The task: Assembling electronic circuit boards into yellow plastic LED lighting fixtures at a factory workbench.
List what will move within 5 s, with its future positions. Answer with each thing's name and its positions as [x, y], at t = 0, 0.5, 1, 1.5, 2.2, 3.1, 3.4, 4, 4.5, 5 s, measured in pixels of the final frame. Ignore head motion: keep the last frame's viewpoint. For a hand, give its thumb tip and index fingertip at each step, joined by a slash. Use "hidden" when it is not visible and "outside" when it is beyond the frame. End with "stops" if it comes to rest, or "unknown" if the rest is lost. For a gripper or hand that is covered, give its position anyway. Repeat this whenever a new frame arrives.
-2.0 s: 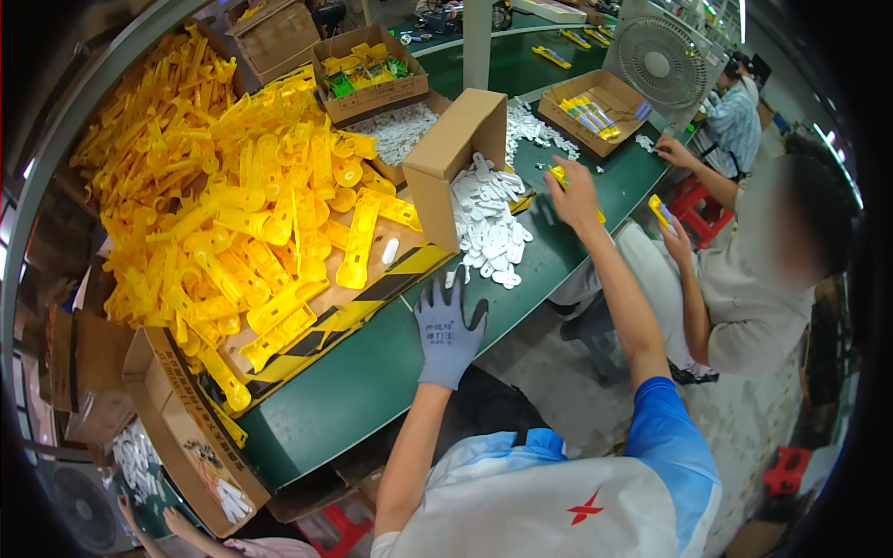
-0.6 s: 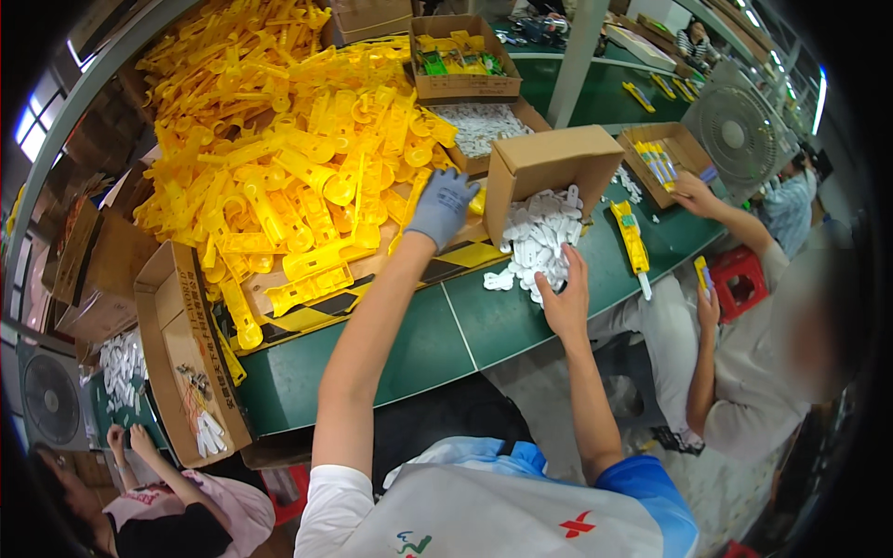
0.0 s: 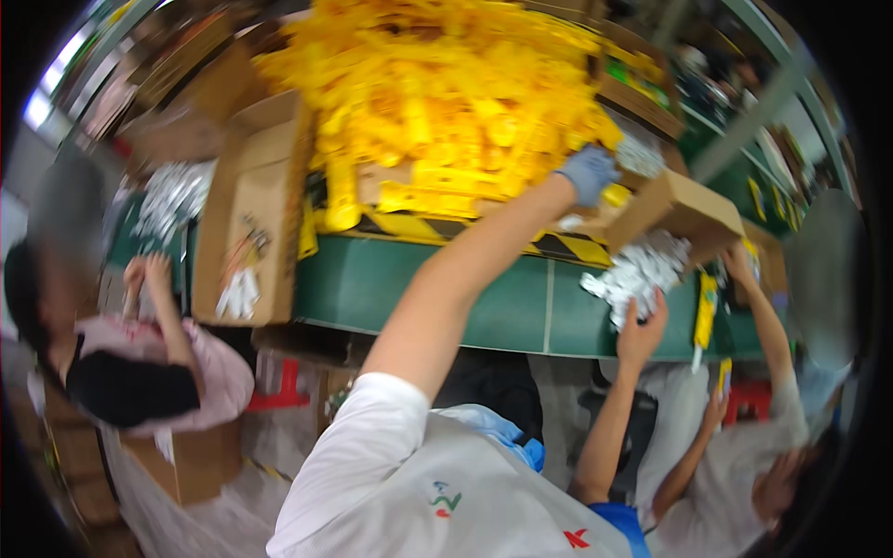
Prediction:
yellow plastic lamp housing: hidden [552, 206] [486, 235] stops
bunch of wired circuit boards with batteries: [244, 272] [244, 272] [242, 270] [232, 224] [405, 236] stops
green circuit board with wired battery: hidden hidden hidden hidden hidden [457, 299] [476, 317] [497, 338] [526, 297] [517, 305]
left hand: [597, 200]/[610, 176] [546, 230]/[536, 195] [255, 243]/[218, 211] [221, 196]/[214, 177] [381, 220]/[369, 193] [477, 294]/[496, 289] [497, 333]/[501, 325] [480, 347]/[487, 311] [466, 360]/[453, 319] [488, 358]/[478, 337]
right hand: [634, 301]/[656, 290] [629, 289]/[651, 276] [631, 289]/[655, 276] [630, 291]/[652, 278] [600, 293]/[621, 278] [535, 337]/[508, 355] [530, 363]/[528, 350] [510, 350]/[508, 334] [532, 309]/[534, 296] [520, 320]/[527, 306]

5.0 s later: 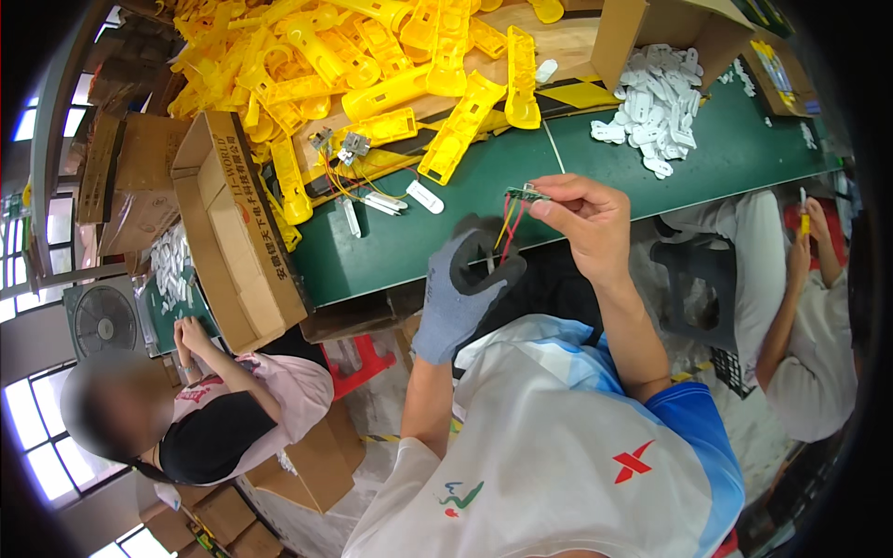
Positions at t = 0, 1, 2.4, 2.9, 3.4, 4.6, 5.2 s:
yellow plastic lamp housing: [460, 128] [460, 128] [429, 141] [497, 191] [504, 190] [509, 196] [512, 197]
green circuit board with wired battery: [523, 195] [493, 233] [530, 233] [489, 200] [502, 170] stops
left hand: [517, 268]/[499, 248] [479, 238]/[473, 219] [443, 146]/[437, 127] [466, 183]/[495, 165] [473, 178]/[496, 162] [494, 187]/[499, 170] [477, 183]/[506, 171]
right hand: [531, 213]/[533, 194] [507, 226]/[500, 220] [546, 237]/[546, 228] [505, 204]/[510, 195] [513, 168]/[515, 159] [517, 172]/[524, 176] [521, 179]/[514, 158]

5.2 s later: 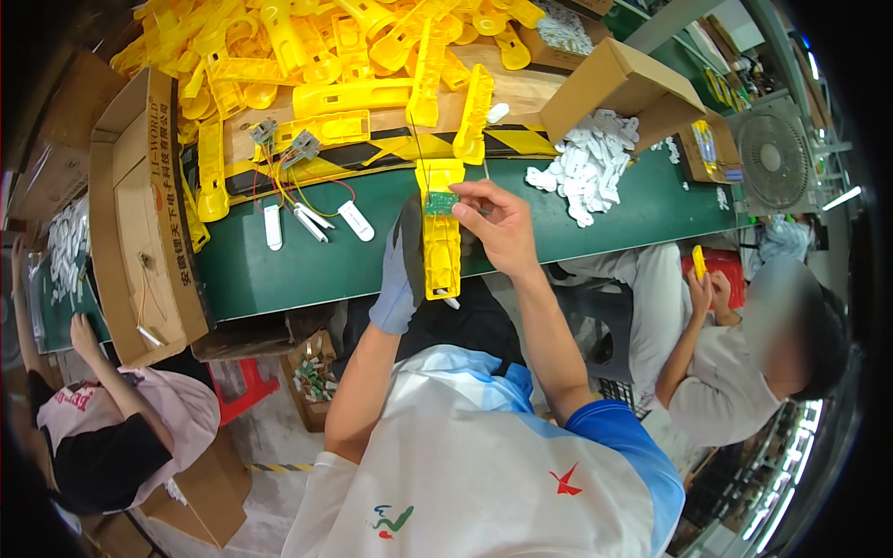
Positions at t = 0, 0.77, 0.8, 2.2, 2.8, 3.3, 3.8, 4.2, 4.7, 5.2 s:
green circuit board with wired battery: [441, 204] [445, 204] [446, 204] [444, 209] [442, 211] [435, 213] [427, 220] [445, 212] [448, 213] [453, 217]
small white plastic switch piece: hidden hidden hidden hidden hidden hidden [526, 173] [525, 183] [466, 219] [469, 218]
left hand: [411, 209]/[437, 202] [425, 208]/[442, 201] [424, 208]/[441, 201] [432, 212]/[439, 206] [427, 213]/[438, 207] [427, 214]/[431, 206] [436, 219]/[433, 209] [424, 213]/[439, 206] [437, 215]/[434, 195] [459, 226]/[446, 191]
right hand: [455, 212]/[452, 191] [459, 213]/[456, 192] [459, 215]/[456, 193] [455, 226]/[449, 200] [457, 223]/[447, 198] [478, 208]/[476, 171] [537, 189]/[535, 180] [531, 188]/[532, 182] [468, 228]/[464, 205] [469, 240]/[467, 203]

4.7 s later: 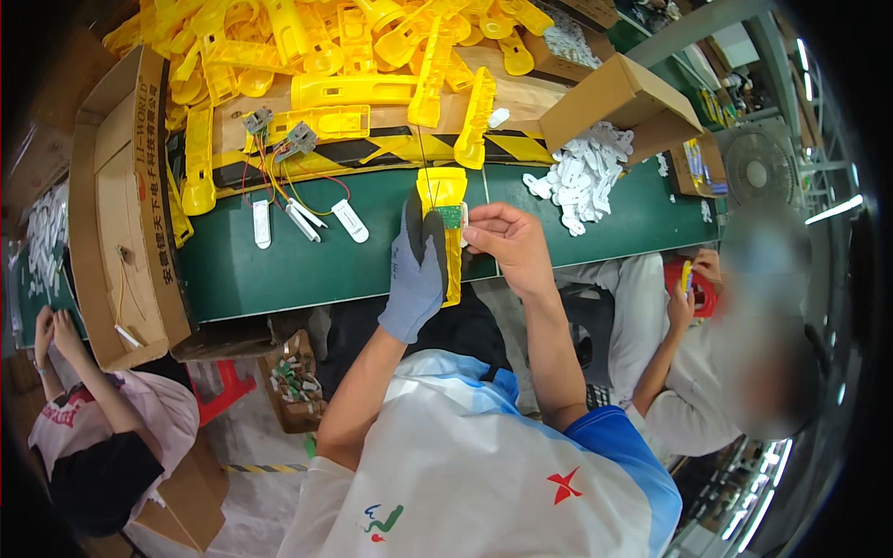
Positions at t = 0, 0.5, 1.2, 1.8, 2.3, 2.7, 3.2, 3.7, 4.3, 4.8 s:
yellow plastic lamp housing: [445, 234] [451, 238] [448, 239] [650, 222] [650, 214] [650, 214] hidden hidden hidden hidden
green circuit board with wired battery: [448, 216] [454, 222] [451, 224] [651, 221] [652, 200] [652, 200] hidden hidden hidden hidden
green circuit board with wired battery: hidden hidden hidden [305, 138] [370, 200] [421, 257] [398, 259] [423, 217] [339, 246] [420, 254]
left hand: [437, 219]/[433, 197] [459, 230]/[447, 194] [458, 243]/[451, 220] [432, 284]/[410, 229] [395, 320]/[398, 299] [354, 299]/[340, 283] [330, 282]/[318, 258] [397, 366]/[385, 310] [338, 263]/[331, 246] [381, 267]/[381, 239]
right hand: [467, 233]/[463, 209] [466, 245]/[467, 207] [469, 263]/[467, 223] [634, 230]/[657, 212] [558, 210]/[561, 199] [431, 262]/[427, 236] [406, 283]/[394, 234] [391, 226]/[397, 216] [372, 319]/[387, 237] [448, 270]/[447, 247]

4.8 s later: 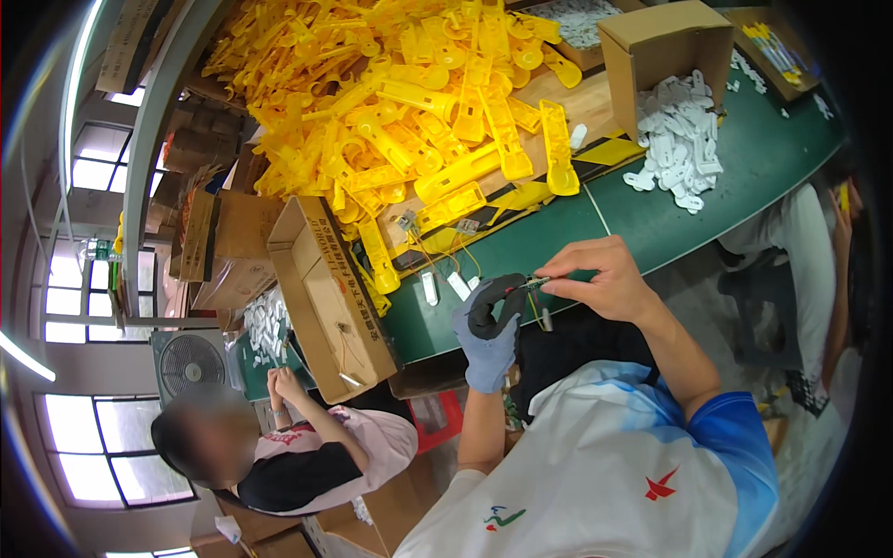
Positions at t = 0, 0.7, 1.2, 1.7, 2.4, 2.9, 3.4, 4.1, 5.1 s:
yellow plastic lamp housing: [558, 148] [558, 148] [520, 201] [529, 281] [541, 276] stops
green circuit board with wired battery: [533, 283] [584, 259] [613, 286] [533, 285] [549, 268] [542, 262] [539, 256] stops
left hand: [515, 300]/[507, 280] [552, 241]/[545, 224] [489, 210]/[479, 197] [495, 247]/[516, 231] [522, 261]/[529, 245] [517, 256]/[525, 246] [512, 253]/[524, 245] [529, 257]/[525, 249] [539, 259]/[532, 246]
right hand: [551, 291]/[543, 274] [600, 267]/[600, 255] [622, 286]/[627, 273] [548, 293]/[547, 282] [566, 270]/[564, 256] [556, 262]/[555, 251] [553, 258]/[553, 247] [550, 255]/[554, 247] [559, 253]/[562, 257]

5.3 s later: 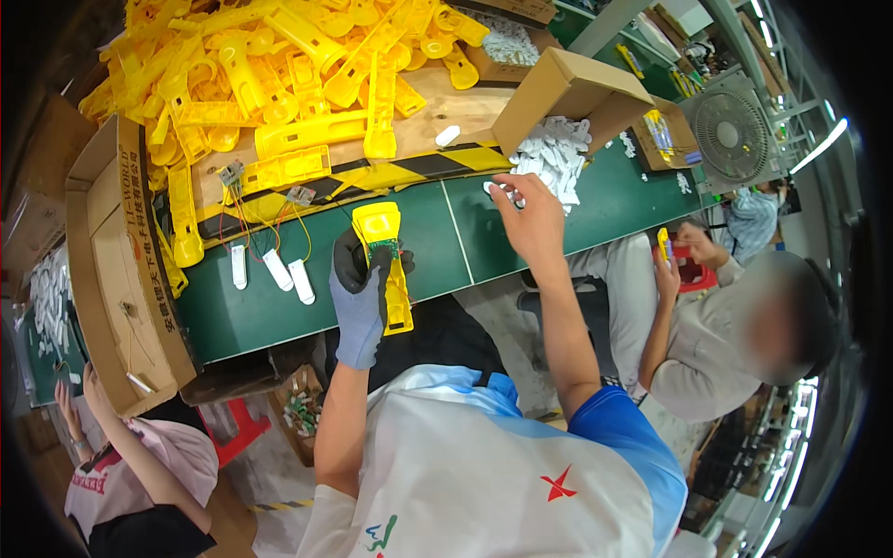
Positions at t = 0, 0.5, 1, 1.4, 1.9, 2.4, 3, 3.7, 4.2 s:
yellow plastic lamp housing: [386, 268] [376, 275] [348, 282] [346, 285] [370, 269] [416, 256] [421, 259] [631, 200] [622, 172]
green circuit board with wired battery: [382, 250] [392, 243] [390, 238] [391, 246] [395, 248] [394, 249] [392, 249] [631, 196] [619, 166]
small white plastic switch piece: [495, 190] [444, 211] [407, 239] [407, 240] [408, 245] [406, 246] [406, 247] hidden hidden
left hand: [382, 247]/[373, 231] [385, 244]/[366, 220] [389, 247]/[358, 220] [396, 247]/[363, 217] [399, 250]/[376, 220] [400, 254]/[389, 241] [396, 256]/[386, 244] [458, 334]/[447, 279] [235, 199]/[204, 170]
right hand: [490, 192]/[494, 185] [450, 211]/[452, 204] [410, 244]/[408, 233] [409, 254]/[400, 231] [409, 259]/[401, 229] [411, 261]/[404, 231] [412, 270]/[404, 236] [614, 213]/[635, 197] [608, 183]/[618, 176]

